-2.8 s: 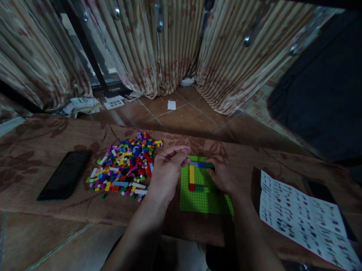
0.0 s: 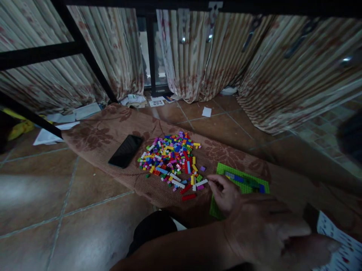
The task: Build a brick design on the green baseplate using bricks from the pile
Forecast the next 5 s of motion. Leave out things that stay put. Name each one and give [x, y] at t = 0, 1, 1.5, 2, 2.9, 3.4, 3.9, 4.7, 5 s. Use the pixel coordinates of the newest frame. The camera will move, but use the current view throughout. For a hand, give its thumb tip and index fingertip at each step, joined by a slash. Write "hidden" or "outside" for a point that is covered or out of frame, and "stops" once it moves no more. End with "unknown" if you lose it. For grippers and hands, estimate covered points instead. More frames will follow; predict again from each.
left hand: [343, 257]/[288, 249] [251, 162]/[237, 184] [257, 163]/[251, 184] [267, 173]/[259, 192] [257, 166]/[250, 187] [256, 165]/[249, 186] stops

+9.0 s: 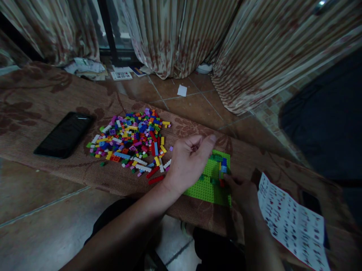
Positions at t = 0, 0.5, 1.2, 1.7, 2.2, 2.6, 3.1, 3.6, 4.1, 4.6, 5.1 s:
left hand: [216, 137]/[208, 159] [219, 139]/[212, 161] [222, 142]/[214, 162] [219, 140]/[212, 160] [217, 139]/[209, 160] [217, 139]/[209, 160] [217, 153]/[210, 164] [198, 174]/[206, 171] [197, 176]/[206, 172] [198, 178]/[205, 173] [198, 177]/[202, 175]
right hand: [224, 175]/[224, 180] [222, 174]/[222, 182] [227, 174]/[225, 181] [232, 168]/[229, 169] [226, 169]/[225, 173] [225, 169]/[224, 175] [226, 169]/[223, 173] [232, 172]/[228, 173] [212, 183]/[204, 171] stops

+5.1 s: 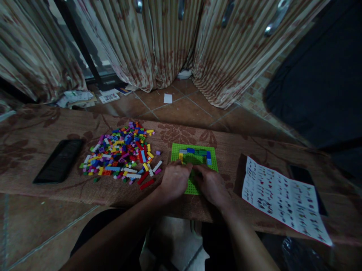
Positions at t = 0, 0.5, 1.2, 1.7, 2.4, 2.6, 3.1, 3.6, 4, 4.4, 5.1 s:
right hand: [198, 176]/[190, 169] [197, 176]/[190, 169] [201, 164]/[197, 159] [190, 171]/[186, 163] [189, 177]/[182, 172] [189, 177]/[182, 172] [190, 175]/[182, 169] [189, 176]/[182, 171] [188, 175]/[183, 167] [203, 155]/[201, 149] [201, 155]/[198, 147]

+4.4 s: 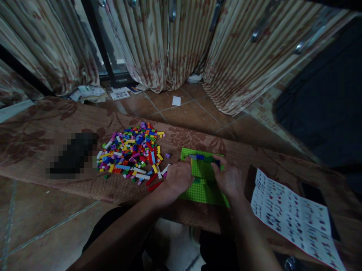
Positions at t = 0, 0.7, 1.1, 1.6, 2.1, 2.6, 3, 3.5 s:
left hand: [192, 175]/[188, 165] [192, 170]/[187, 161] stops
right hand: [215, 162]/[212, 156] [211, 162]/[208, 154] [201, 160]/[199, 155] stops

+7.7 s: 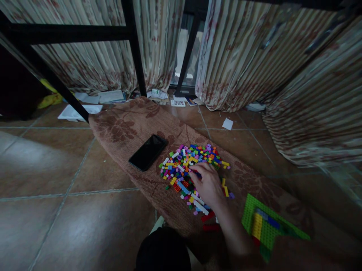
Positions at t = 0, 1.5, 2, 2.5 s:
small dark brick: hidden [195, 173] [248, 198] hidden
right hand: [191, 172]/[189, 169] [196, 170]/[195, 174] [250, 199]/[247, 195] unknown

